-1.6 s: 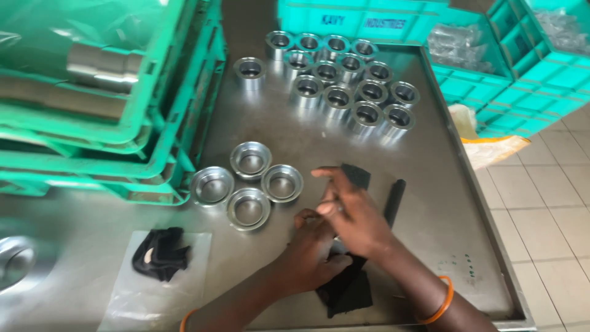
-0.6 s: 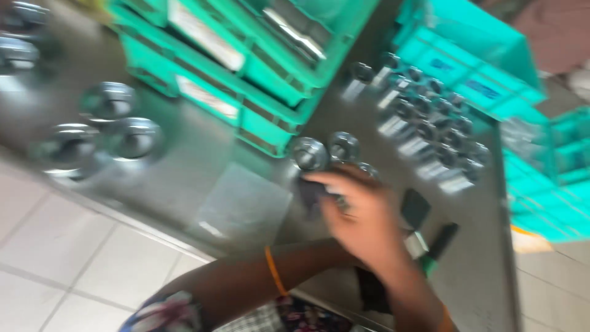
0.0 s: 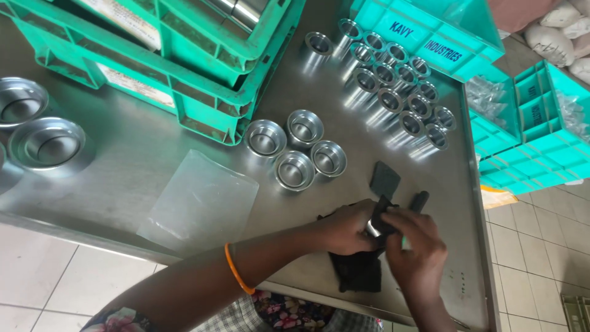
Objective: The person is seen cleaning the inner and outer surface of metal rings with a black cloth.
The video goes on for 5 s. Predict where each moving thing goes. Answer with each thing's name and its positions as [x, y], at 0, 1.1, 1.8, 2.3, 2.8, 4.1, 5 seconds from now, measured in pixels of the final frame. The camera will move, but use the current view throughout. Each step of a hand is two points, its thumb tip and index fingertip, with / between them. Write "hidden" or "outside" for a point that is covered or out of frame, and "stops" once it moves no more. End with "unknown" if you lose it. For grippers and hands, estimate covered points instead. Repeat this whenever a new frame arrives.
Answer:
shiny metal ring: [374, 228] [381, 221] [381, 179] [381, 181] [378, 179] [352, 165] [367, 160]
small crumpled black cloth: [382, 218] [199, 206] [205, 202] stops
left hand: [379, 247]/[384, 218] [372, 244]/[370, 221] [387, 205]/[386, 189] [386, 204]/[388, 186] [382, 201]/[382, 189] [327, 144]/[349, 159] [381, 197]/[356, 110]
right hand: [401, 230]/[390, 212] [222, 212]/[194, 198] [401, 164]/[375, 162] [378, 179]/[382, 153] [365, 184]/[365, 158] [368, 177]/[356, 166] [404, 171]/[348, 155]

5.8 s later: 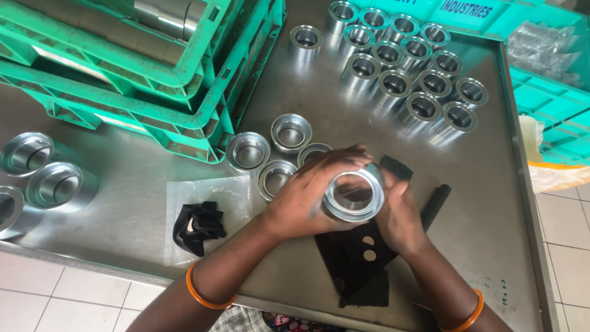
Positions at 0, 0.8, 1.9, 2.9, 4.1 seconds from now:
shiny metal ring: [353, 194] [342, 177] [356, 174] [374, 72] hidden
shiny metal ring: [248, 152] [248, 152] [248, 152] [274, 155] hidden
shiny metal ring: [277, 180] [277, 180] [287, 189] hidden hidden
shiny metal ring: [314, 155] [314, 155] [314, 155] [344, 55] hidden
left hand: [361, 221]/[361, 164] [348, 204]/[343, 155] [302, 208]/[298, 190] [291, 182]/[296, 141] outside
right hand: [408, 179]/[360, 170] [380, 178]/[390, 181] [352, 197]/[358, 183] [356, 94]/[355, 83] [286, 159]/[283, 135]

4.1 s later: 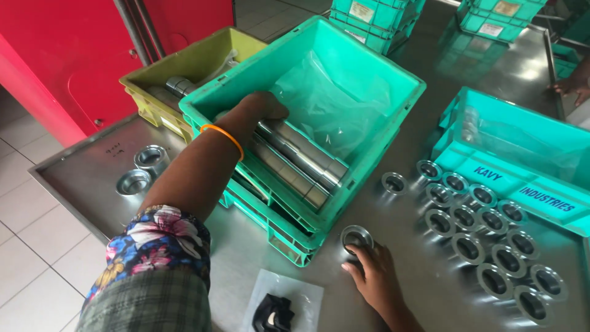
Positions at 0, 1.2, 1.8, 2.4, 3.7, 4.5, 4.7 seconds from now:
shiny metal ring: [393, 185] [393, 185] [393, 185] [393, 185] outside outside outside
left hand: [282, 117]/[277, 115] [311, 185]/[310, 176] [310, 151]/[280, 112] [319, 171]/[302, 186] outside/[425, 309] outside outside
right hand: [345, 268]/[350, 247] [318, 98]/[314, 84] [430, 190]/[448, 181] [412, 197]/[433, 188] outside/[449, 325] outside/[468, 321] outside/[455, 323]

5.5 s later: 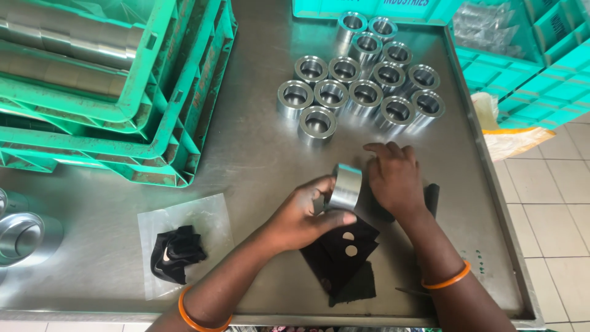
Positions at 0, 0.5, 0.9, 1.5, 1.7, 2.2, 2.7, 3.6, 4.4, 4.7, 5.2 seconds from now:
dark abrasive pad: [385, 210] [372, 198] [361, 197] [338, 195] hidden hidden hidden hidden [357, 191] [368, 216] [368, 216]
shiny metal ring: [345, 188] [357, 230] [358, 229] [361, 227] [360, 227] [358, 225] [357, 224] hidden [356, 223] [354, 188] [355, 187]
left hand: [352, 221]/[352, 196] [365, 264]/[361, 235] [360, 255]/[361, 239] [362, 247]/[362, 233] [363, 240]/[370, 219] [355, 235]/[363, 219] [359, 243]/[355, 238] [353, 251]/[358, 237] [360, 250]/[361, 219] [357, 220]/[360, 194] [359, 216]/[358, 194]
right hand: [372, 162]/[362, 147] [373, 147]/[348, 160] [318, 214]/[300, 194] [343, 169]/[317, 178] [291, 239]/[284, 200] [290, 244]/[285, 206] [318, 207]/[305, 188] [296, 241]/[297, 209] [342, 178]/[342, 170] [375, 160]/[351, 160] [350, 192]/[341, 168]

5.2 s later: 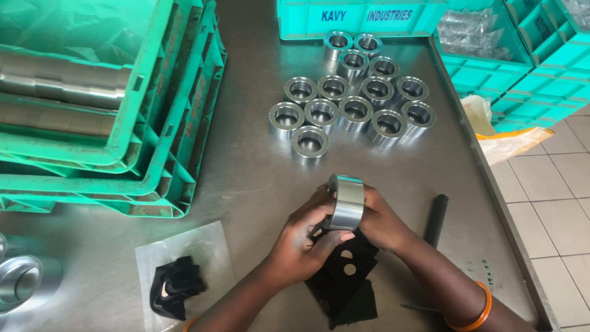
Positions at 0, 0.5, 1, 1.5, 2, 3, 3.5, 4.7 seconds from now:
shiny metal ring: [345, 202] [338, 205] [334, 202] [303, 195] [287, 229] [211, 175] stops
shiny metal ring: [310, 146] [310, 146] [310, 146] [310, 146] [310, 146] [325, 195] [332, 195] [312, 193]
left hand: [351, 235]/[348, 211] [346, 236]/[344, 216] [344, 231]/[343, 209] [267, 172]/[309, 168] [287, 187]/[314, 176] [331, 216]/[331, 208] [336, 230]/[330, 208] [294, 181]/[312, 186]
right hand: [341, 206]/[330, 182] [344, 197]/[335, 169] [331, 208]/[320, 188] [318, 213]/[320, 171] [300, 273]/[289, 223] [331, 183]/[319, 163] [324, 193]/[309, 183] [317, 191]/[312, 172]

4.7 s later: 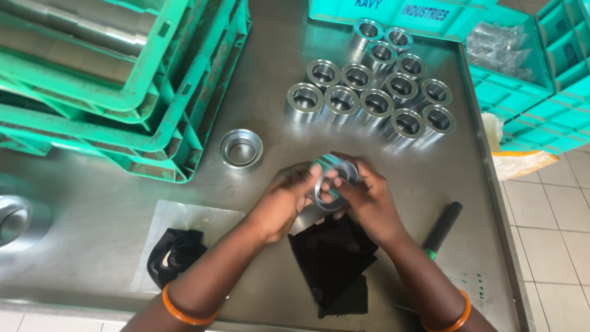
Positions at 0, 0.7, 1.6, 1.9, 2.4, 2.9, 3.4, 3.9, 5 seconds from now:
shiny metal ring: [334, 182] [313, 184] [264, 169] stops
shiny metal ring: [406, 126] [406, 126] [362, 182] [361, 188] [354, 184] [356, 186] [321, 164] [310, 191] [281, 184]
left hand: [317, 167]/[332, 176] [291, 152]/[320, 162] [327, 183]/[330, 168] [353, 217]/[348, 197] [354, 217]/[352, 198] [357, 220]/[350, 197] [286, 154]/[317, 158] [292, 154]/[322, 150] [312, 167]/[319, 157]
right hand: [336, 182]/[332, 162] [298, 225]/[298, 191] [360, 177]/[359, 152] [348, 181]/[343, 160] [346, 189]/[341, 171] [344, 189]/[340, 162] [336, 177]/[332, 156] [307, 214]/[305, 179] [353, 133]/[358, 108]

